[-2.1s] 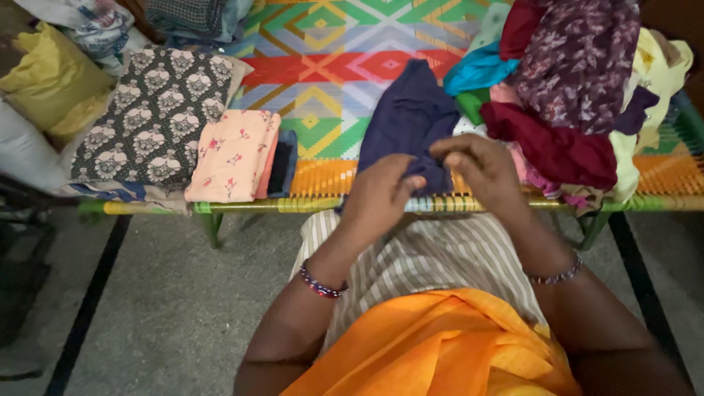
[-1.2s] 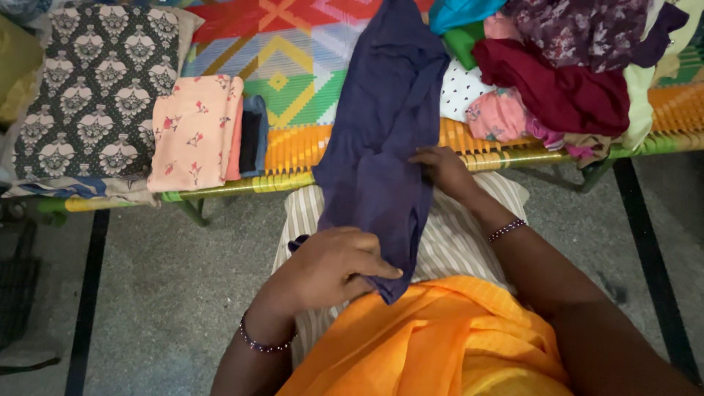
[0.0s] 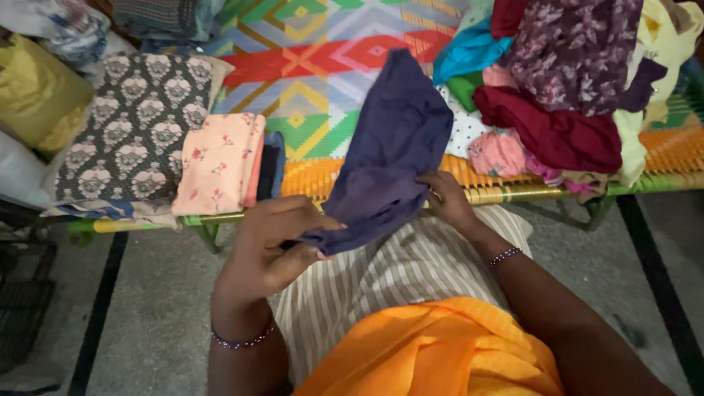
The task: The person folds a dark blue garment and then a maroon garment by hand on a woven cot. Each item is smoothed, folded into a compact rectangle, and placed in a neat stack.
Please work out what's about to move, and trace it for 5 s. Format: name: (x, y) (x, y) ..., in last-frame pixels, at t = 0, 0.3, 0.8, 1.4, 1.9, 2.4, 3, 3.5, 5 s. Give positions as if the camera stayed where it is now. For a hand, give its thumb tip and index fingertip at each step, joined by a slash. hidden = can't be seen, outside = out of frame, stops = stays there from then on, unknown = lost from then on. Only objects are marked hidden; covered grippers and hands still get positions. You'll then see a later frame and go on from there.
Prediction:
dark blue garment: (391, 160) (388, 159) (359, 174) (403, 215) (394, 155) (363, 143) (372, 119) (378, 107) (377, 114)
left hand: (322, 252)/(336, 227) (291, 197)/(290, 179) (193, 140)/(189, 127) (415, 204)/(406, 181) (374, 129)/(385, 108) (316, 63)/(332, 27) (323, 33)/outside outside (328, 12)/outside
right hand: (431, 193)/(419, 178) (446, 178)/(443, 169) (463, 175)/(462, 175) (409, 194)/(404, 190) (422, 183)/(424, 165) (407, 242)/(414, 184) (377, 220)/(396, 179) (402, 197)/(408, 181) (398, 212)/(398, 201)

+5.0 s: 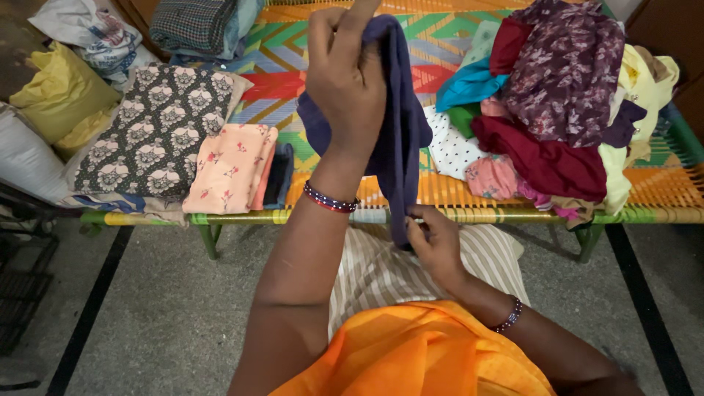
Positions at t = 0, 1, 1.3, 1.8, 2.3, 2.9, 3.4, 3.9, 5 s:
dark blue garment: (398, 126) (406, 136) (413, 96) (369, 161) (399, 183) (445, 166) (431, 202) (458, 194) (414, 222)
left hand: (368, 38)/outside (348, 31)/outside (319, 34)/(316, 11) (304, 95)/(302, 79) (292, 116)/(284, 111) (335, 186)/(350, 177) (357, 249)/(370, 214) (299, 177)/(308, 172) (392, 197)/(400, 178)
right hand: (409, 221)/(408, 211) (493, 155)/(494, 150) (572, 127)/(566, 117) (512, 221)/(511, 216) (542, 185)/(541, 170) (626, 197)/(625, 192) (597, 212)/(590, 207) (666, 158)/(667, 145) (428, 195)/(415, 164)

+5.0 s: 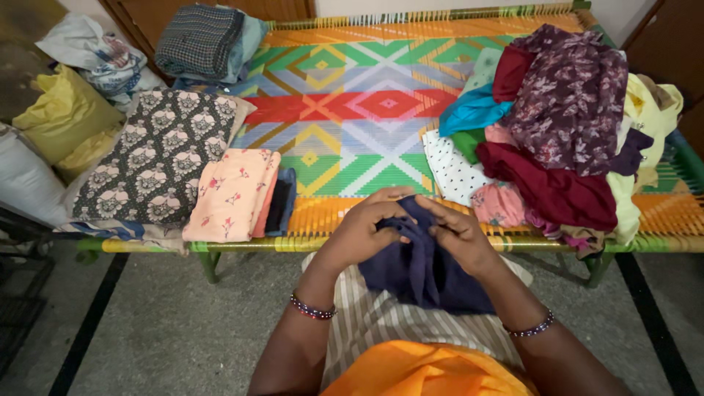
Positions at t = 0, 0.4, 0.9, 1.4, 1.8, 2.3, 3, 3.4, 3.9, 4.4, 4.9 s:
dark blue garment: (421, 264) (429, 262) (445, 219) (428, 197) (374, 202) (400, 208) (411, 183) (430, 212) (424, 237) stops
left hand: (399, 239)/(407, 220) (405, 225)/(407, 208) (430, 155)/(425, 140) (426, 135)/(417, 121) (333, 115)/(322, 104) (260, 142)/(262, 134) (296, 167)/(285, 130) (287, 174)/(282, 143) (351, 225)/(327, 206) (369, 258)/(374, 239) (339, 262)/(345, 259)
right hand: (435, 232)/(422, 201) (442, 232)/(440, 184) (490, 241)/(484, 229) (448, 280)/(429, 262) (455, 294)/(460, 273) (524, 238)/(526, 225) (571, 166)/(570, 161) (596, 168)/(604, 157) (493, 219)/(508, 196) (466, 302)/(465, 264) (493, 291)/(474, 279)

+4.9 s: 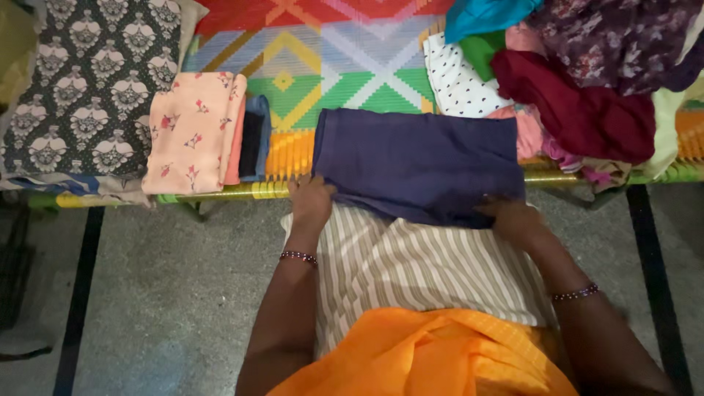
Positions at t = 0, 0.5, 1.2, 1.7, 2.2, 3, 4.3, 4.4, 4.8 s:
dark blue garment: (418, 165) (420, 167) (425, 174) (417, 171) (426, 172) (381, 176) (363, 175) (364, 176) (373, 176)
left hand: (326, 197)/(333, 193) (310, 201)/(323, 201) (338, 164)/(331, 159) (330, 183)/(308, 164) (328, 183)/(311, 164) (355, 173)/(359, 164) (329, 192)/(314, 173) (327, 196)/(305, 174) (335, 179)/(325, 155)
right hand: (494, 222)/(475, 208) (542, 208)/(516, 194) (517, 197)/(533, 189) (510, 206)/(516, 184) (529, 204)/(529, 182) (419, 183)/(424, 140) (397, 206)/(392, 203) (401, 205)/(395, 197) (424, 179)/(414, 159)

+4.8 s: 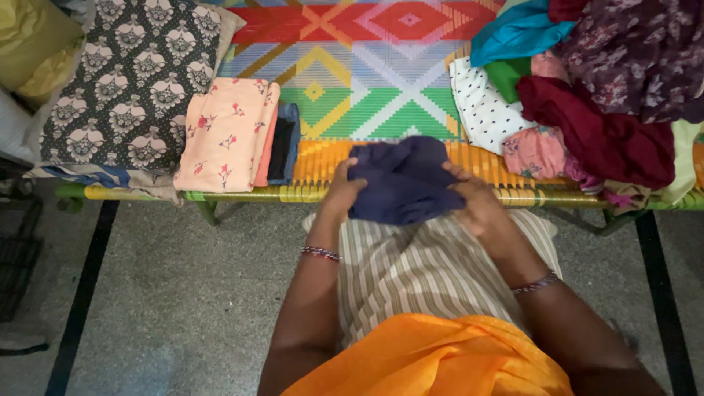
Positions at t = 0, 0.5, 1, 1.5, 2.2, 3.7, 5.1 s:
dark blue garment: (403, 181) (442, 142) (438, 164) (436, 166) (449, 177) (458, 182) (214, 116)
left hand: (365, 182)/(356, 158) (379, 114)/(379, 97) (393, 198)/(388, 188) (402, 189)/(402, 179) (433, 169)/(455, 122) (402, 170)/(403, 153) (266, 176)/(261, 156)
right hand: (454, 187)/(444, 167) (530, 122)/(517, 100) (483, 206)/(475, 186) (471, 185)/(483, 180) (452, 167)/(440, 152) (512, 147)/(502, 138) (354, 145)/(339, 135)

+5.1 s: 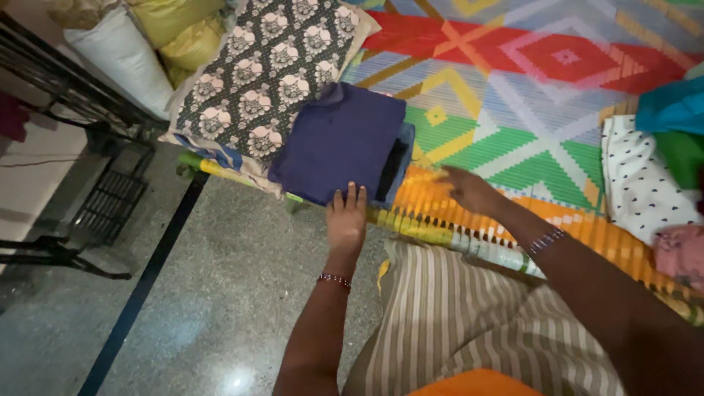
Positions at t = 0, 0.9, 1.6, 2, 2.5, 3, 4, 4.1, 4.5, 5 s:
dark blue garment: (341, 143) (382, 168) stops
maroon garment: outside outside outside outside (636, 285) (598, 239) (601, 259) (607, 263) (614, 274) (631, 300)
left hand: (359, 206)/(360, 185) (502, 241)/(497, 216) (539, 284)/(545, 269) (533, 274)/(537, 261) (484, 250)/(486, 240) (440, 223)/(438, 224) (546, 292)/(548, 245) (561, 312)/(574, 260) (539, 294)/(566, 262) (569, 305)/(578, 301)
right hand: (451, 194)/(437, 180) (680, 291)/(695, 275) (701, 280)/outside outside/(696, 244) (519, 317)/(503, 301) (605, 268)/(618, 258) (630, 274)/(652, 252) (616, 281)/(636, 256) (560, 300)/(565, 271) (625, 285)/(649, 267)

